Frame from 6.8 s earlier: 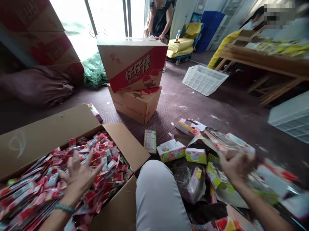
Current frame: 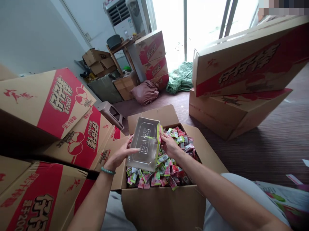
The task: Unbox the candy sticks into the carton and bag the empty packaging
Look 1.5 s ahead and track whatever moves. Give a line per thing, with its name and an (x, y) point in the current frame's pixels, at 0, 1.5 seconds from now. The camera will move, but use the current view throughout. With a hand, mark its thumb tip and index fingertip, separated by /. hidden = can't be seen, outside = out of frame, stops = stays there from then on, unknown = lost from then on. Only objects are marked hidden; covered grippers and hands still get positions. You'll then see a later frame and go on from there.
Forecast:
green and pink candy box: (144, 144) (105, 144)
bunch of green-wrapped candy sticks: (162, 164) (151, 156)
left hand: (135, 147)/(136, 135) (98, 149)/(101, 144)
right hand: (158, 132)/(158, 134) (145, 189)/(137, 175)

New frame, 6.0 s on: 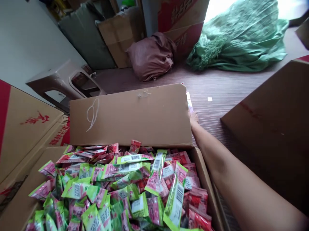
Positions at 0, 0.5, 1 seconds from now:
purple candy box: (190, 106) (208, 112) hidden
right hand: (179, 115)/(188, 111) (228, 109)/(217, 111) unknown

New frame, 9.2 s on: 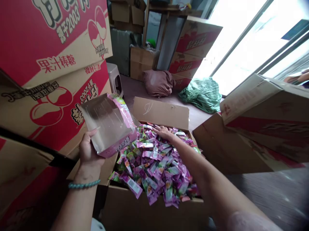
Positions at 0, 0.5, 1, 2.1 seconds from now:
left hand: (98, 129)/(103, 124) (91, 133)/(96, 126) (96, 131)/(100, 124) (91, 134)/(96, 127)
right hand: (156, 130)/(155, 127) (148, 179)/(144, 161) (160, 163)/(156, 146) (178, 198)/(173, 169)

